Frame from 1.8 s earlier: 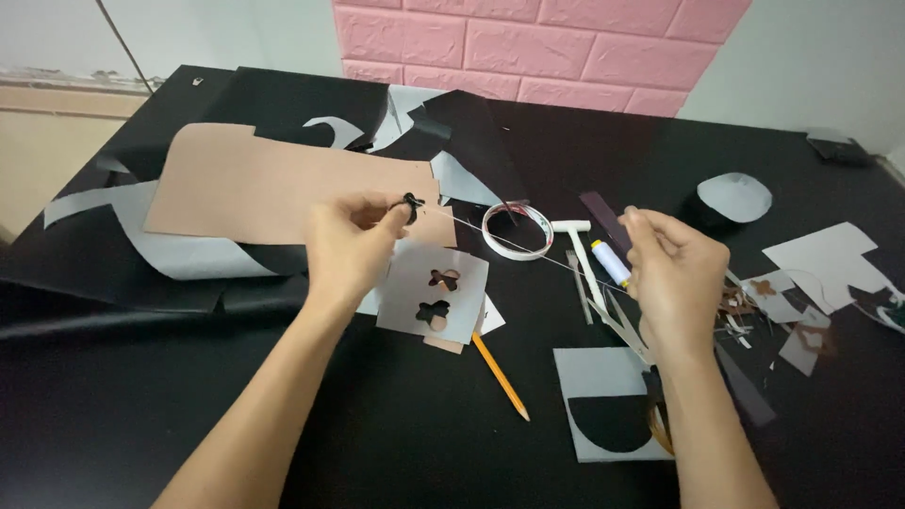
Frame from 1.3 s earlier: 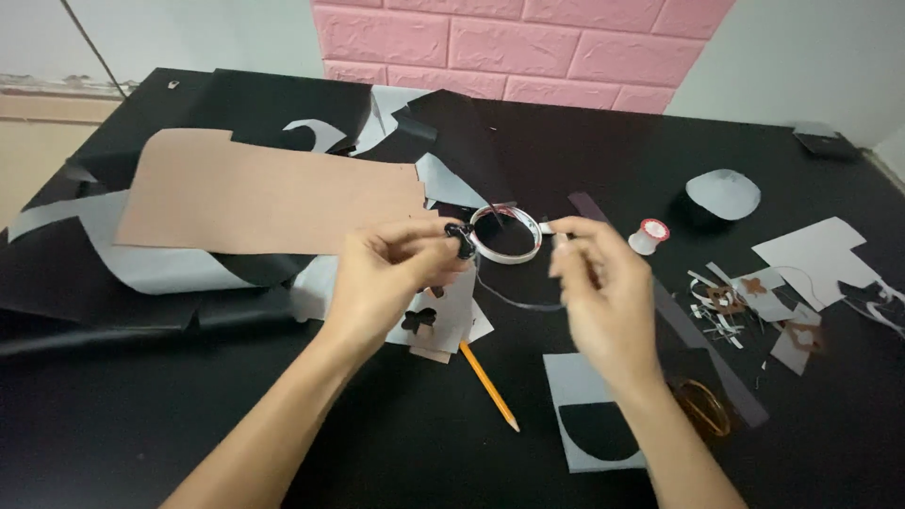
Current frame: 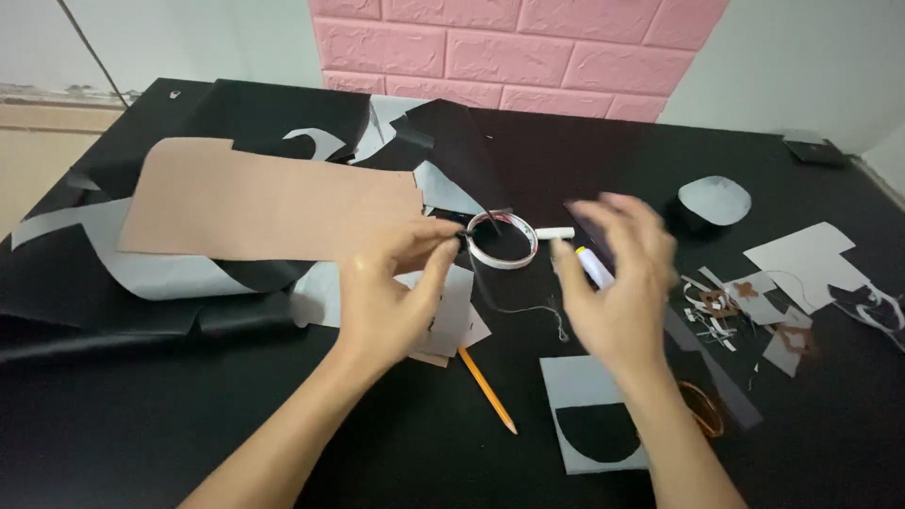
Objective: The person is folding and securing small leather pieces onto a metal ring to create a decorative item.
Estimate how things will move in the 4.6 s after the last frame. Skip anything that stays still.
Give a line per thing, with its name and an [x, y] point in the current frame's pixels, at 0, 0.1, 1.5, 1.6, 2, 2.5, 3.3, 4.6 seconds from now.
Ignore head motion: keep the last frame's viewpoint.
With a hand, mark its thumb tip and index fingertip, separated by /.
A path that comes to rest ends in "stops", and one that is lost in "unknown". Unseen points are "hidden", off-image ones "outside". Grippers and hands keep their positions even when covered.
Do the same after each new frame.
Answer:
small black leather flower piece: [462, 239] [485, 255] [337, 180] [343, 178] [399, 214] [407, 217] [445, 230] [496, 266]
sewing needle with white thread: hidden hidden [601, 230] [611, 223] [666, 212] hidden hidden [505, 272]
left hand: [455, 245]/[464, 227] [472, 262]/[483, 247] [328, 182]/[330, 162] [333, 181]/[335, 163] [389, 214]/[391, 207] [399, 212]/[396, 193] [450, 237]/[451, 236] [497, 273]/[493, 265]
right hand: [554, 255]/[569, 219] [531, 270]/[528, 214] [618, 243]/[612, 232] [625, 238]/[627, 216] [732, 219]/[735, 209] [670, 218]/[659, 209] [462, 321]/[475, 341] [520, 288]/[510, 317]

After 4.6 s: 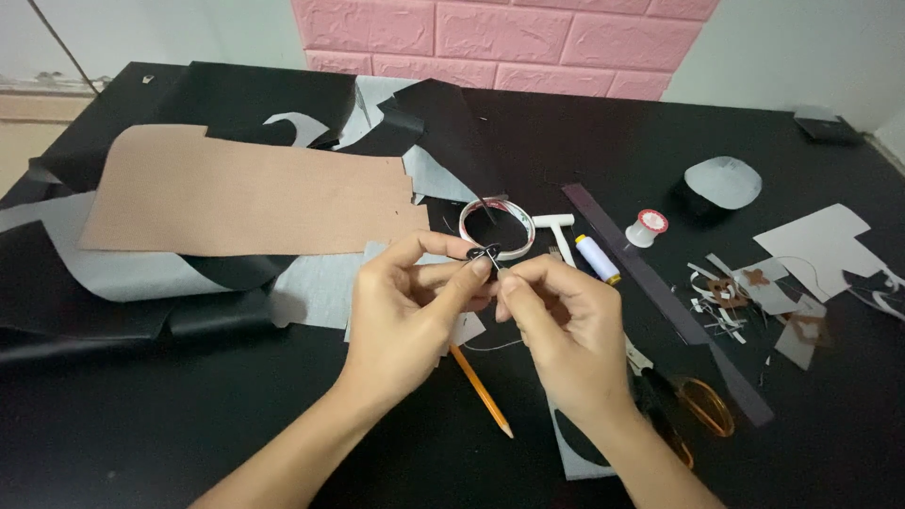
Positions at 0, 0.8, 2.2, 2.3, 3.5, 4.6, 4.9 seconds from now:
left hand: [484, 266]/[481, 257] [484, 267]/[481, 256] [470, 284]/[468, 269] [476, 268]/[470, 272] [488, 281]/[481, 283] [479, 270]/[476, 247] [477, 269]/[480, 253]
right hand: [510, 282]/[500, 313] [509, 282]/[497, 312] [503, 278]/[489, 294] [504, 277]/[491, 303] [506, 288]/[482, 286] [516, 289]/[492, 271] [515, 290]/[491, 281]

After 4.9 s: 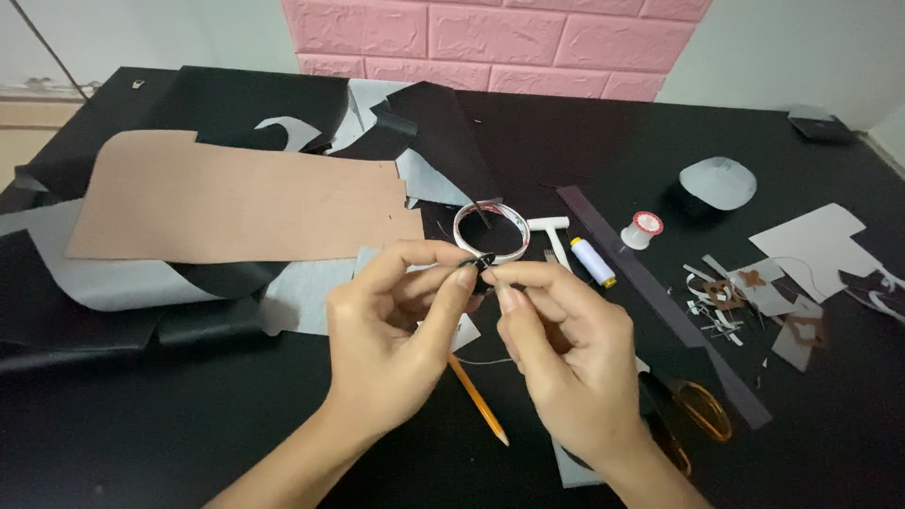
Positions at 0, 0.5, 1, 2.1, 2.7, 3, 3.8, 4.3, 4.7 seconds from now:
small black leather flower piece: [479, 269] [478, 267] [476, 266] [486, 267] [473, 266] [475, 264] [490, 271] [465, 261] [457, 268]
left hand: [469, 276]/[472, 259] [466, 277]/[470, 262] [463, 278]/[468, 263] [459, 280]/[473, 266] [465, 291]/[469, 278] [466, 298]/[472, 277] [422, 242]/[431, 171] [468, 271]/[475, 258] [458, 272]/[460, 271]
right hand: [508, 296]/[484, 287] [507, 297]/[478, 283] [506, 296]/[475, 277] [506, 293]/[476, 274] [502, 301]/[476, 266] [503, 302]/[475, 263] [520, 273]/[512, 283] [486, 283]/[486, 250] [608, 233]/[597, 251]

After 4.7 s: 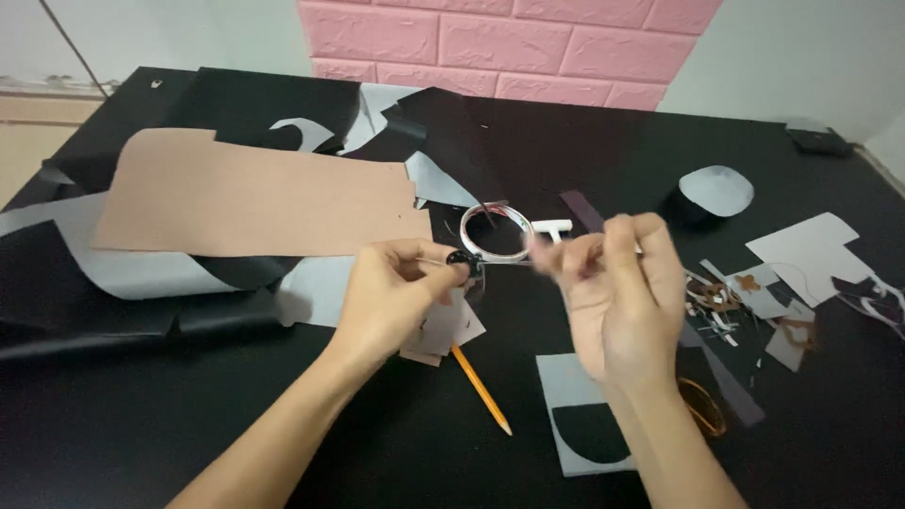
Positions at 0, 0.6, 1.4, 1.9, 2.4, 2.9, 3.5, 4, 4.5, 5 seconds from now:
small black leather flower piece: [464, 263] [363, 196] [464, 260] [464, 261] [465, 260] [465, 261] [466, 261] [476, 263] [487, 271] [484, 274]
left hand: [465, 267]/[467, 266] [365, 197]/[367, 200] [474, 269]/[482, 252] [474, 271]/[480, 252] [474, 270]/[479, 253] [476, 271]/[481, 254] [474, 272]/[479, 254] [471, 272]/[483, 255] [475, 299]/[482, 278] [479, 283]/[479, 281]
right hand: [610, 230]/[599, 246] [518, 303]/[503, 309] [509, 289]/[491, 283] [509, 290]/[488, 285] [509, 291]/[489, 282] [510, 290]/[489, 280] [511, 291]/[489, 279] [513, 289]/[491, 278] [516, 279]/[500, 281] [509, 291]/[493, 282]

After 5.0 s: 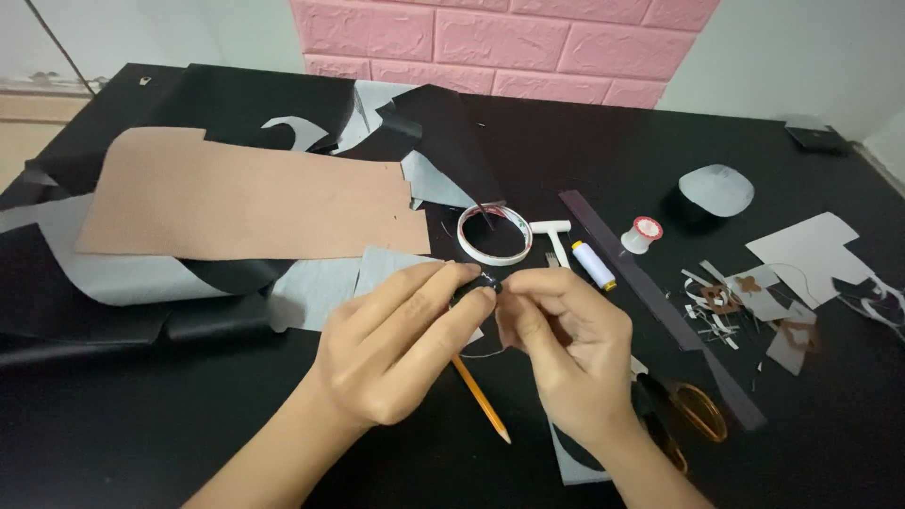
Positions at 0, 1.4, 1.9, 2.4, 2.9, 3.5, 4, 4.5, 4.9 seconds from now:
small black leather flower piece: [484, 286] [489, 280] [492, 278] [476, 272] [480, 281] [478, 293] [482, 300] [440, 263] [356, 206]
left hand: [479, 297]/[479, 295] [474, 303]/[487, 288] [471, 307]/[492, 290] [479, 277]/[485, 261] [479, 270]/[479, 298] [475, 266]/[489, 259] [475, 289]/[480, 277] [432, 254]/[436, 262] [343, 202]/[345, 198]
right hand: [510, 301]/[494, 293] [505, 295]/[494, 297] [506, 291]/[488, 285] [507, 284]/[494, 260] [505, 287]/[489, 283] [497, 282]/[474, 282] [487, 281]/[479, 274] [566, 240]/[556, 241] [522, 294]/[514, 294]

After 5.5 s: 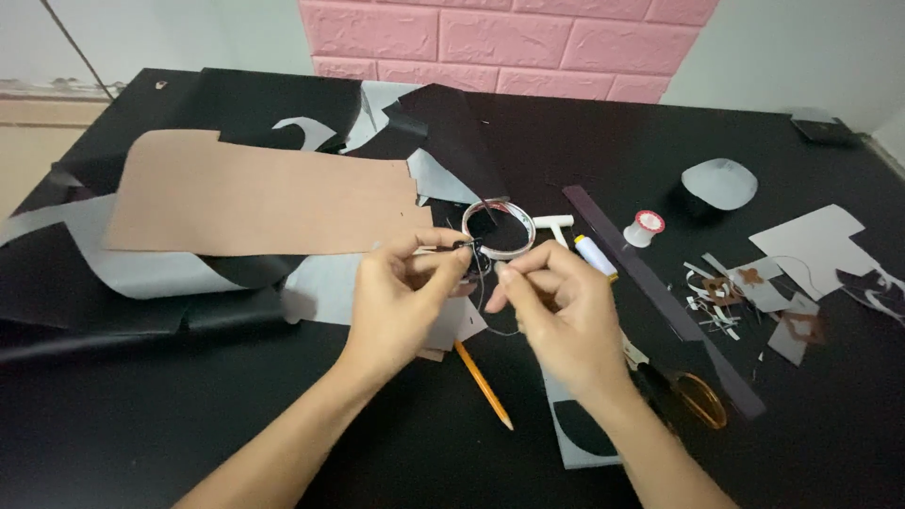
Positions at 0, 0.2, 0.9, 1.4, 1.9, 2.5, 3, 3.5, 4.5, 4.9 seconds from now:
small black leather flower piece: [467, 250] [481, 268] stops
left hand: [470, 258]/[472, 244] [482, 272]/[481, 254] stops

